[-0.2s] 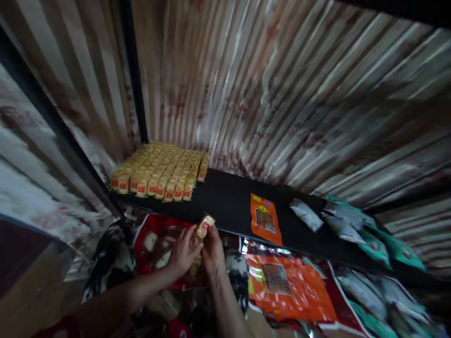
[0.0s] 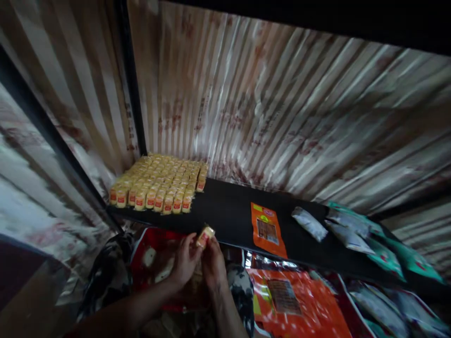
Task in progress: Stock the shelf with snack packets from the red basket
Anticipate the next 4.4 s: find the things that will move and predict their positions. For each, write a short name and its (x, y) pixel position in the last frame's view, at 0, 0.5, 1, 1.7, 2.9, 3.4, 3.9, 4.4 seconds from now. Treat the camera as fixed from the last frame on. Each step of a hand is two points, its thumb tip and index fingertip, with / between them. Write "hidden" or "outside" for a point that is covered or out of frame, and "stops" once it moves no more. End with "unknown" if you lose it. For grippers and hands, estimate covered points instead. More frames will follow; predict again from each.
small yellow snack packet with red label: (205, 237) (205, 220) (205, 216) (202, 189) (200, 189) stops
left hand: (199, 247)/(198, 236) (194, 223)/(198, 215) (200, 209)/(208, 207) (204, 202)/(203, 194) (202, 198)/(201, 191) (202, 202)/(206, 198) unknown
right hand: (208, 239)/(210, 235) (212, 223)/(214, 218) (204, 216)/(204, 212) (203, 192)/(202, 190) (202, 189)/(202, 186) (207, 194)/(208, 191) (197, 255)/(195, 254) (195, 270)/(194, 267)

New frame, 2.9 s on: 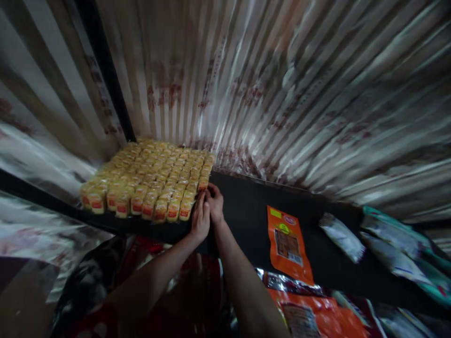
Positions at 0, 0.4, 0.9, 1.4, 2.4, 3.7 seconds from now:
small yellow snack packet with red label: hidden hidden hidden hidden (194, 271) (204, 191)
left hand: (206, 204)/(205, 193) (206, 210)/(210, 204) unknown
right hand: (206, 190)/(206, 185) (213, 198)/(214, 192) (197, 283)/(195, 277) (194, 290)/(193, 283) (204, 281)/(211, 265) (206, 197)/(209, 188)

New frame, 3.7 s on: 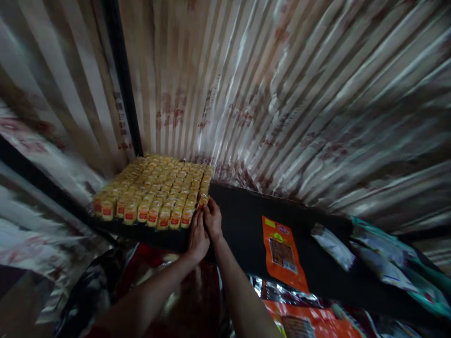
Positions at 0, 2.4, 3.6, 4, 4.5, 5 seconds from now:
small yellow snack packet with red label: hidden hidden (200, 251) (205, 223) (202, 206) (201, 207)
left hand: (204, 229)/(204, 211) (186, 316)/(186, 318) (196, 257)/(205, 249) (197, 241)/(204, 226) (205, 228)/(201, 214) (205, 230)/(201, 216)
right hand: (205, 205)/(208, 198) (184, 328)/(182, 319) (199, 268)/(199, 258) (204, 231)/(206, 222) (202, 215)/(205, 206) (203, 216)/(207, 207)

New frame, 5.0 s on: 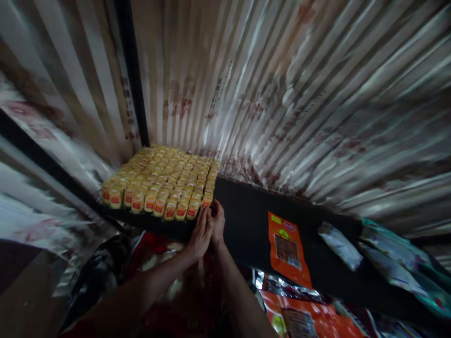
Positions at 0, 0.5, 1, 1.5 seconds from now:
left hand: (211, 222)/(207, 209) (207, 232)/(211, 221) unknown
right hand: (209, 209)/(213, 200) (212, 212)/(212, 207) (185, 277)/(183, 272) (195, 273)/(199, 269)

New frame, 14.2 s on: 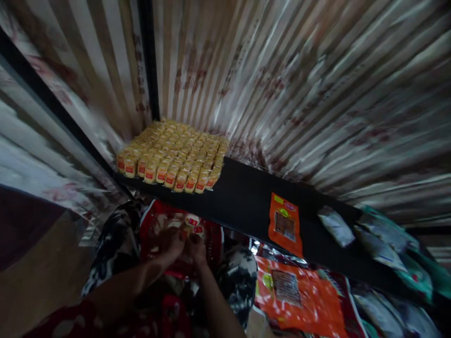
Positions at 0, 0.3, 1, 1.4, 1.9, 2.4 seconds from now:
small yellow snack packet with red label: hidden (190, 231) (218, 196) (216, 201) (215, 208) (216, 186)

